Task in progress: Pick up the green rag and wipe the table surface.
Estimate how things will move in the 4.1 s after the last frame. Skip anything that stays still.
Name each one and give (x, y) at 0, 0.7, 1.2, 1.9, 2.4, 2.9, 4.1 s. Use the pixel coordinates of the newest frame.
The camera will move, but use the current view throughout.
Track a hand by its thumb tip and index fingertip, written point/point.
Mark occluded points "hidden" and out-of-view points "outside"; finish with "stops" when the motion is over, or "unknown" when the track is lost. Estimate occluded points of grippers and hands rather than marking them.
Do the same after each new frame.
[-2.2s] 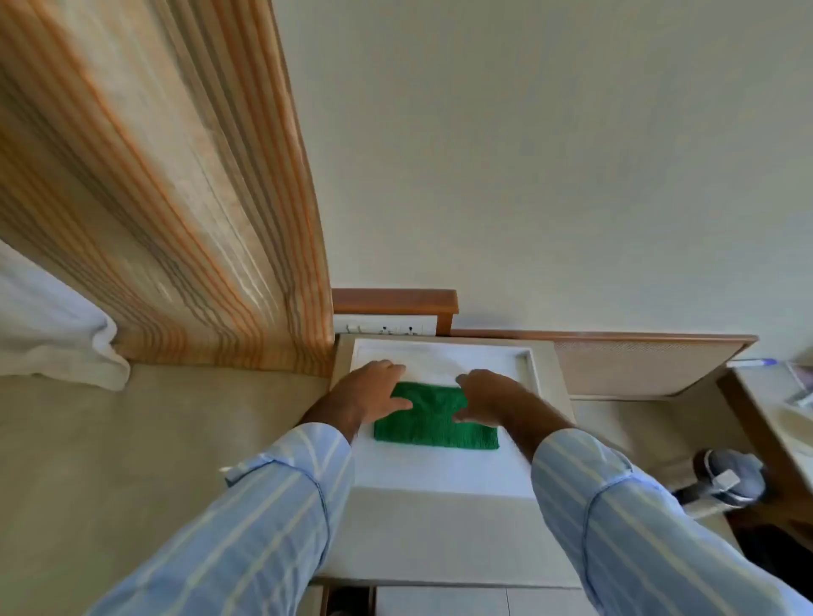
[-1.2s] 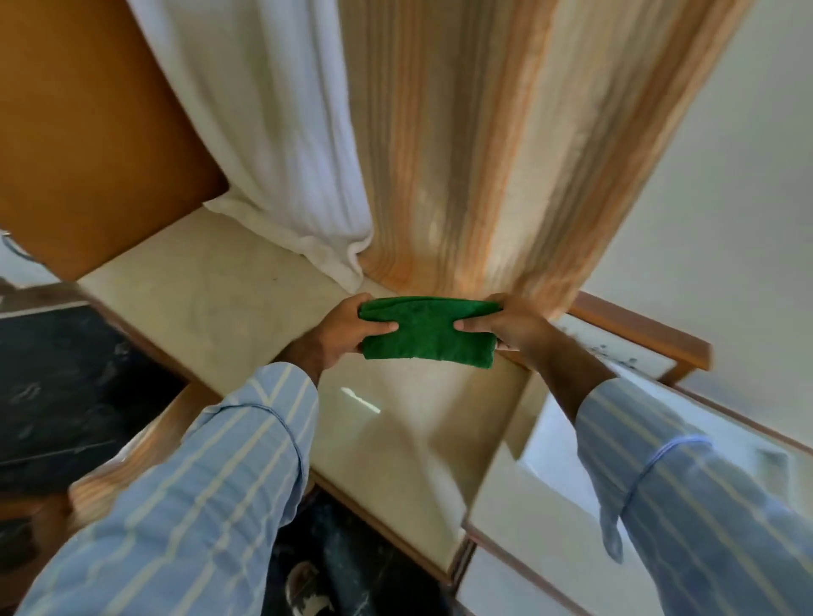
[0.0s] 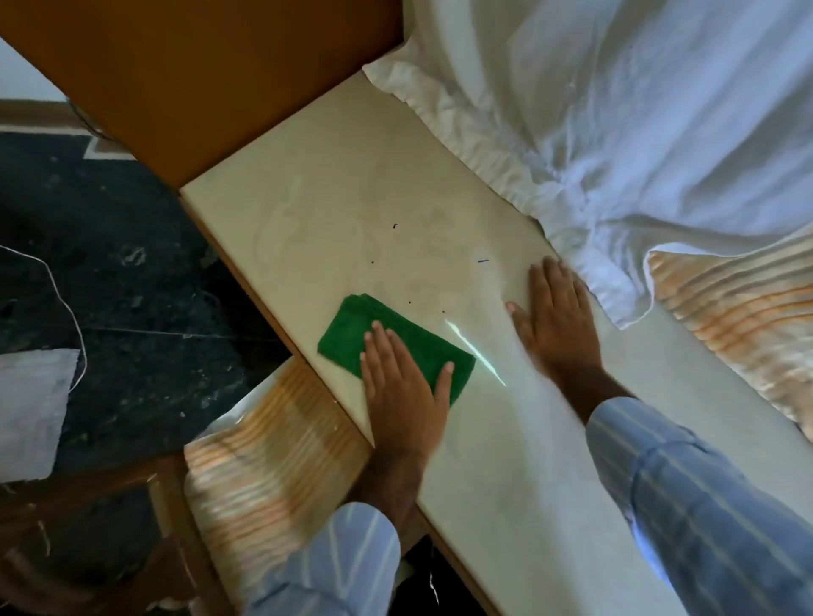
folded green rag: (396, 345) (410, 267) (424, 255) (383, 278) (454, 288) (418, 283) (423, 292)
left hand: (447, 365)/(385, 336) (439, 300)/(406, 253) (452, 290)/(425, 238) (411, 313)/(383, 261) (458, 331)/(462, 274) (432, 321)/(422, 265) (440, 281)/(417, 263)
right hand: (514, 302)/(540, 269) (522, 299)/(546, 261) (522, 299)/(545, 261) (522, 297)/(545, 260) (528, 297)/(544, 260) (530, 296)/(546, 260) (524, 293)/(539, 265)

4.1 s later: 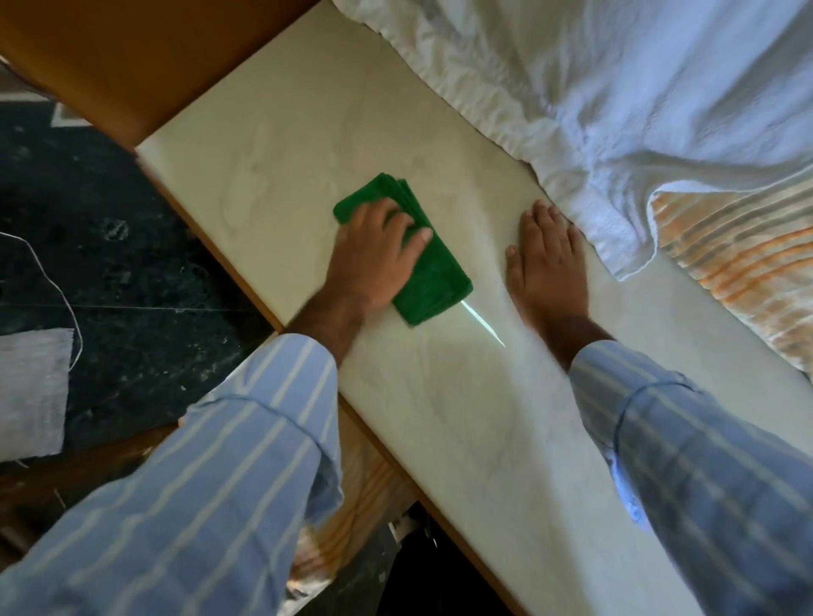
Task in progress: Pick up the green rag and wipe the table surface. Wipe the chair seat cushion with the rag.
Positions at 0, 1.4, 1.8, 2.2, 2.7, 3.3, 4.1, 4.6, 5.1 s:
folded green rag: (405, 249) (264, 461) (298, 374) (303, 369) (307, 362) (334, 541) (318, 491) (296, 499) (279, 435)
left hand: (422, 236)/(398, 218) (226, 471)/(208, 459) (262, 381)/(245, 361) (301, 402)/(301, 370) (313, 375)/(315, 350) (328, 578)/(347, 541) (319, 522)/(323, 484) (277, 508)/(283, 490) (286, 463)/(280, 427)
right hand: (514, 245)/(531, 215) (307, 448)/(310, 432) (330, 368)/(342, 362) (359, 378)/(366, 354) (359, 376)/(362, 352) stops

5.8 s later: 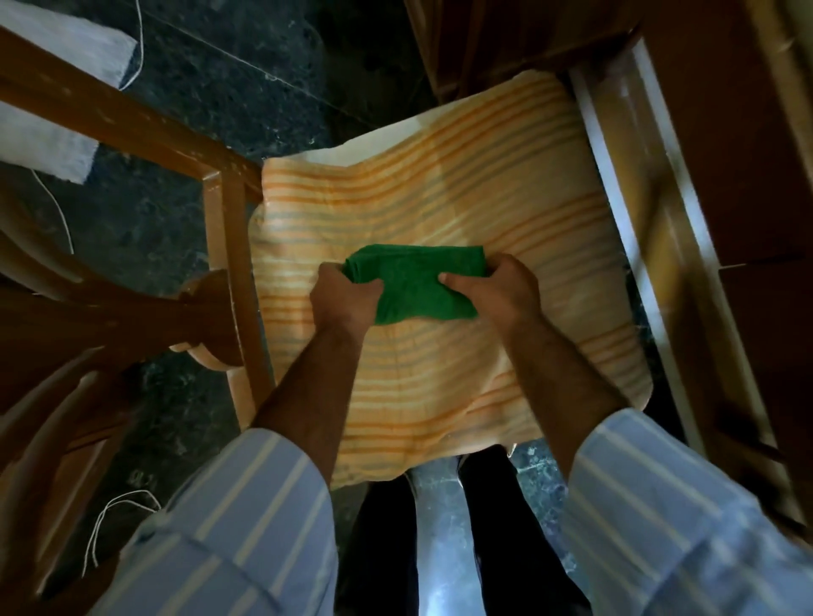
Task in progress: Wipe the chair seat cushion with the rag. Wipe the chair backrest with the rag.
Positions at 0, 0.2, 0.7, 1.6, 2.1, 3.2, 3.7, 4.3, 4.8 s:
folded green rag: (415, 282) (419, 273) (324, 48) hidden hidden outside outside outside outside
left hand: (378, 282)/(353, 276) (378, 277)/(362, 269) (174, 24)/outside unknown
right hand: (438, 274)/(469, 272) (449, 270)/(460, 265) (440, 22)/(430, 22) unknown

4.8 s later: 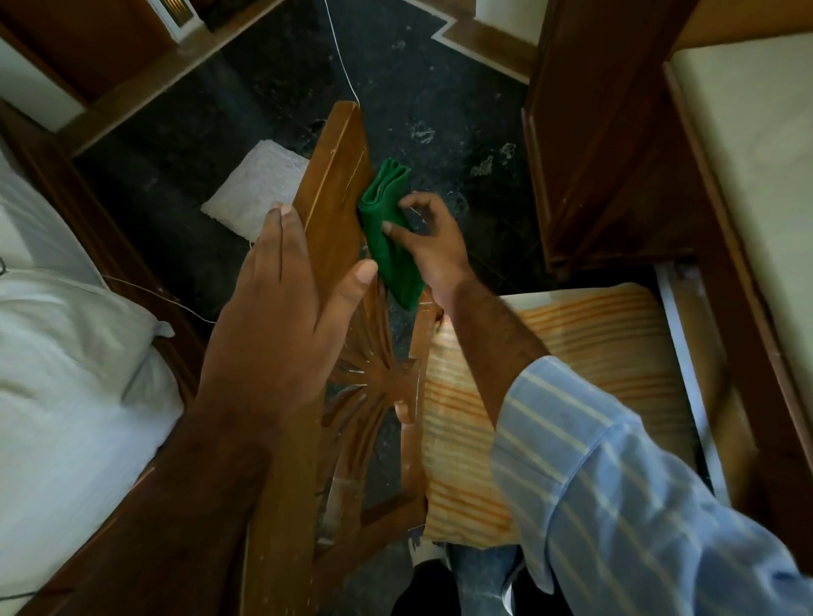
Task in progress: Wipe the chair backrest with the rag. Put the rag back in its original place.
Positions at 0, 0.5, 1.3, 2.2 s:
folded green rag: (391, 231) (404, 244) (803, 367) hidden
left hand: (368, 265)/(291, 204) (368, 268)/(289, 203) (789, 256)/(753, 252) unknown
right hand: (382, 232)/(391, 212) (392, 237)/(395, 229) outside unknown

